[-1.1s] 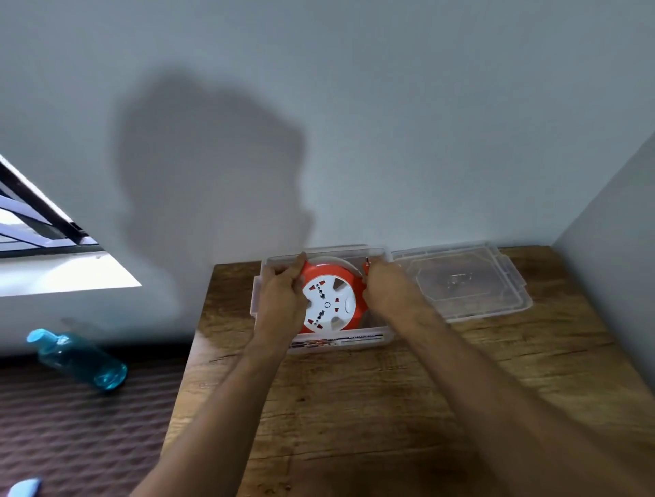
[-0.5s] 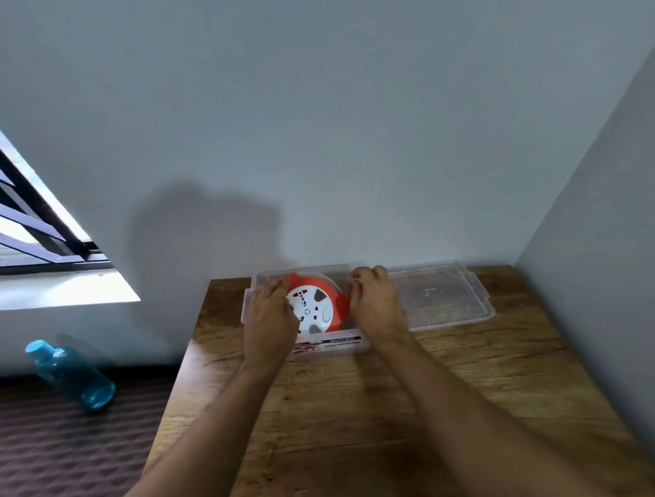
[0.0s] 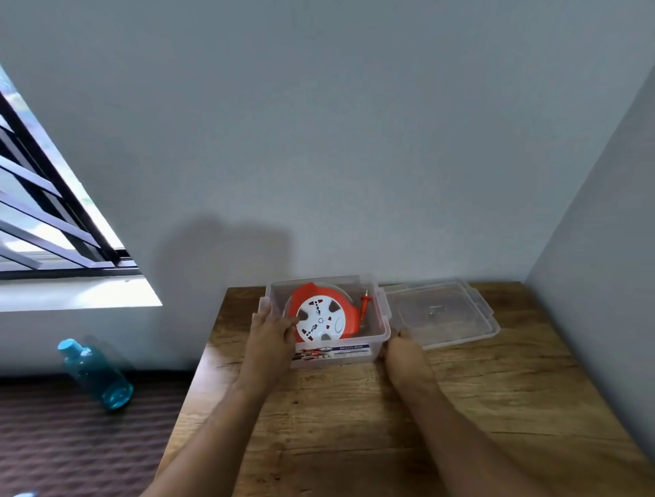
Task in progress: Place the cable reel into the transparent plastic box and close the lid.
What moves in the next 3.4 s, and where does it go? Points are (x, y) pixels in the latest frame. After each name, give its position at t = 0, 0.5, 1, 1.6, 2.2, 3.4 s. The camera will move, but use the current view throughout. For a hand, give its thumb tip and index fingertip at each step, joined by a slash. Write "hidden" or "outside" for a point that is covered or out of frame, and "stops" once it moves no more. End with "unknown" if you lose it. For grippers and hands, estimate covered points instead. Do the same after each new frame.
transparent plastic lid: (438, 314) (439, 297) (377, 222) (338, 306) (336, 316) (336, 314)
left hand: (291, 324)/(300, 315) (293, 323)/(299, 297) (278, 291)/(278, 282) (274, 295)/(281, 318) (277, 313)/(276, 320) (273, 309)/(275, 321)
right hand: (383, 351)/(384, 340) (409, 311)/(413, 299) (388, 230)/(401, 220) (390, 303)/(402, 301) (404, 322)/(398, 321) (399, 318)/(391, 321)

